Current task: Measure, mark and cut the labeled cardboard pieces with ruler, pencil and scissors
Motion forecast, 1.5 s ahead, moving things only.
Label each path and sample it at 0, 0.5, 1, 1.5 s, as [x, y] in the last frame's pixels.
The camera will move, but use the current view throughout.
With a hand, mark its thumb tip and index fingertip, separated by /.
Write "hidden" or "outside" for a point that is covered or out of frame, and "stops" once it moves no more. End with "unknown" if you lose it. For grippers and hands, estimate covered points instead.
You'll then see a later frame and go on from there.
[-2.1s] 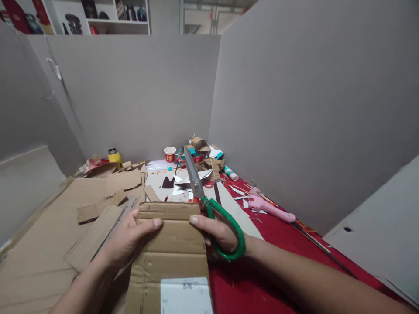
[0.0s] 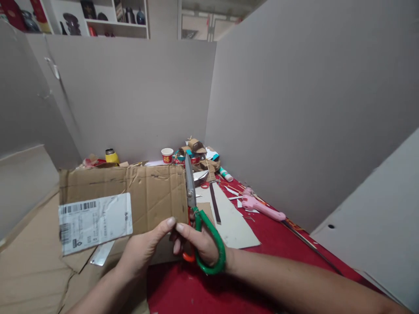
cardboard piece with white shipping label: [123, 212] [67, 200] [73, 197] [87, 194]
scissors with green and orange handles: [195, 215] [183, 223] [178, 231] [181, 224]
left hand: [172, 217]/[173, 242] [135, 200]/[138, 201] [145, 194]/[144, 196] [158, 191]/[155, 192]
right hand: [175, 222]/[171, 241] [177, 230]/[173, 235] [176, 255]/[165, 241] [179, 244]/[173, 240]

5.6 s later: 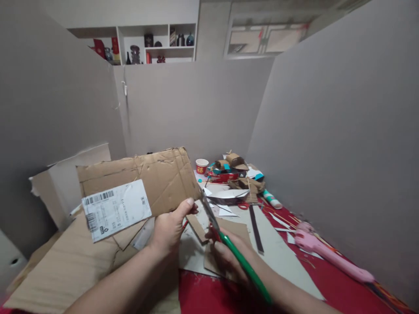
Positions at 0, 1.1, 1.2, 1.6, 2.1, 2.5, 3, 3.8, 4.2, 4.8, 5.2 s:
cardboard piece with white shipping label: [139, 190] [140, 157] [141, 160] [134, 153] [141, 156] [145, 161] [176, 174] [191, 185] stops
scissors with green and orange handles: [219, 233] [226, 213] [241, 225] stops
clear plastic ruler: [144, 234] [144, 234] [144, 234] [144, 234] [171, 219] [192, 207] [202, 196] [204, 187] stops
narrow cardboard strip: [198, 228] [198, 228] [198, 228] [212, 208] [198, 223] stops
left hand: [188, 197]/[189, 203] [164, 179]/[164, 179] [164, 179]/[163, 179] [156, 177]/[156, 176] [152, 174]/[154, 172] [145, 172]/[147, 171] [169, 183]/[172, 185] [177, 209]/[177, 203] [178, 210]/[179, 203] [179, 209]/[180, 202] [178, 211]/[179, 206]
right hand: [211, 241]/[206, 240] [219, 218]/[217, 213] [202, 226]/[197, 222] [172, 219]/[170, 218] [149, 228]/[146, 221] [190, 215]/[190, 218] [196, 186]/[199, 184] [200, 178]/[205, 180] [202, 177]/[207, 178] [199, 179]/[207, 180] [201, 180]/[209, 182]

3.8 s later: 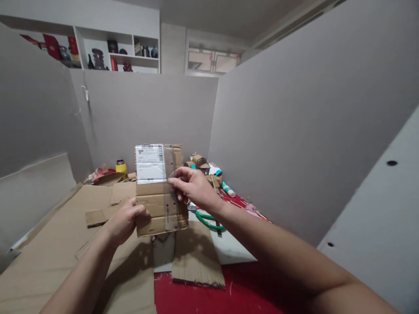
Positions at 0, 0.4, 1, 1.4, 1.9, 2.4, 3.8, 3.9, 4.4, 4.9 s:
clear plastic ruler: [170, 189] [173, 188] [172, 189] [172, 191] [187, 181] [185, 186] [182, 191] [181, 191] [181, 192] [190, 186]
left hand: [149, 214]/[149, 208] [150, 215]/[151, 208] [150, 215]/[152, 207] [150, 217]/[151, 211] [149, 214]/[147, 207] [150, 215]/[150, 208] [151, 217]/[151, 210] [152, 216]/[151, 209] [152, 216]/[151, 208] [151, 196]/[151, 198]
right hand: [168, 181]/[172, 182] [169, 181]/[174, 181] [167, 183]/[174, 183] [169, 183]/[176, 184] [184, 173]/[189, 183] [180, 181]/[185, 187] [180, 181]/[186, 188] [180, 181]/[186, 188] [178, 182]/[185, 188] [185, 176]/[192, 182]

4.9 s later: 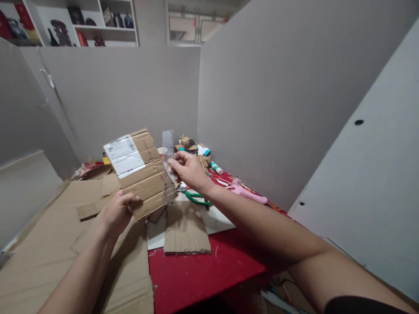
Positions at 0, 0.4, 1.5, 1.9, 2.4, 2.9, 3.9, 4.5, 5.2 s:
cardboard piece with white shipping label: [139, 173] [123, 189] [142, 216] [160, 234] [177, 251] [178, 251] [160, 261] [154, 251] [156, 246]
clear plastic ruler: [169, 170] [185, 186] [200, 192] [198, 189] [180, 201] [166, 214] [158, 204] [186, 218] [157, 199]
red pencil: hidden [158, 195] [158, 195] [158, 195] [158, 195] [158, 195] [158, 195] [151, 203] [154, 188]
left hand: [136, 185]/[137, 187] [132, 194]/[135, 194] [152, 192]/[144, 194] [143, 208]/[133, 219] [147, 241]/[155, 223] [140, 239]/[148, 228] [134, 222]/[143, 213] [141, 241]/[152, 233] [130, 224]/[134, 212]
right hand: [166, 161]/[174, 165] [179, 174]/[190, 177] [193, 177]/[200, 181] [194, 177]/[200, 182] [181, 199]/[185, 203] [180, 228]/[178, 214] [159, 279]/[159, 230] [158, 201]/[156, 203] [155, 196]/[158, 197]

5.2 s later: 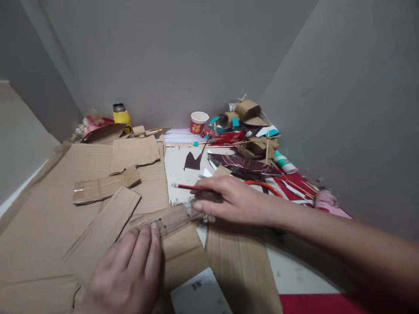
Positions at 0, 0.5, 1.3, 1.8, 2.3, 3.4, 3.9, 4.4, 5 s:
cardboard piece with white shipping label: [180, 262] [180, 262] [180, 262] [180, 262] [180, 262] [180, 262] [180, 262] [177, 252] [206, 299]
clear plastic ruler: [200, 212] [188, 216] [188, 214] [187, 213] [187, 213] [186, 214] [189, 211] [191, 221] [231, 207]
red pencil: [195, 188] [193, 213] [193, 210] [193, 210] [193, 211] [191, 211] [196, 211] [197, 217] [272, 226]
left hand: [152, 257]/[158, 230] [162, 260]/[163, 236] [170, 260]/[160, 235] [167, 260]/[161, 232] [165, 258]/[158, 231] [167, 260]/[160, 232] [165, 258]/[165, 232] [181, 278]/[189, 259] outside
right hand: [195, 204]/[196, 201] [195, 222]/[187, 207] [198, 215]/[189, 205] [198, 214]/[188, 205] [198, 214]/[188, 205] [197, 215]/[186, 206] [201, 213]/[191, 204] [204, 220]/[191, 210] [273, 232]/[249, 210]

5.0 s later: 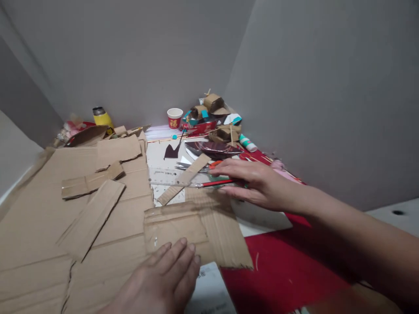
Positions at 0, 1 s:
cardboard piece with white shipping label: [187, 257] [216, 238]
clear plastic ruler: [193, 177] [217, 208]
red pencil: [218, 182] [229, 213]
left hand: [193, 295]/[200, 261] [218, 255]/[208, 216]
right hand: [220, 187]/[206, 177] [236, 215]/[224, 204]

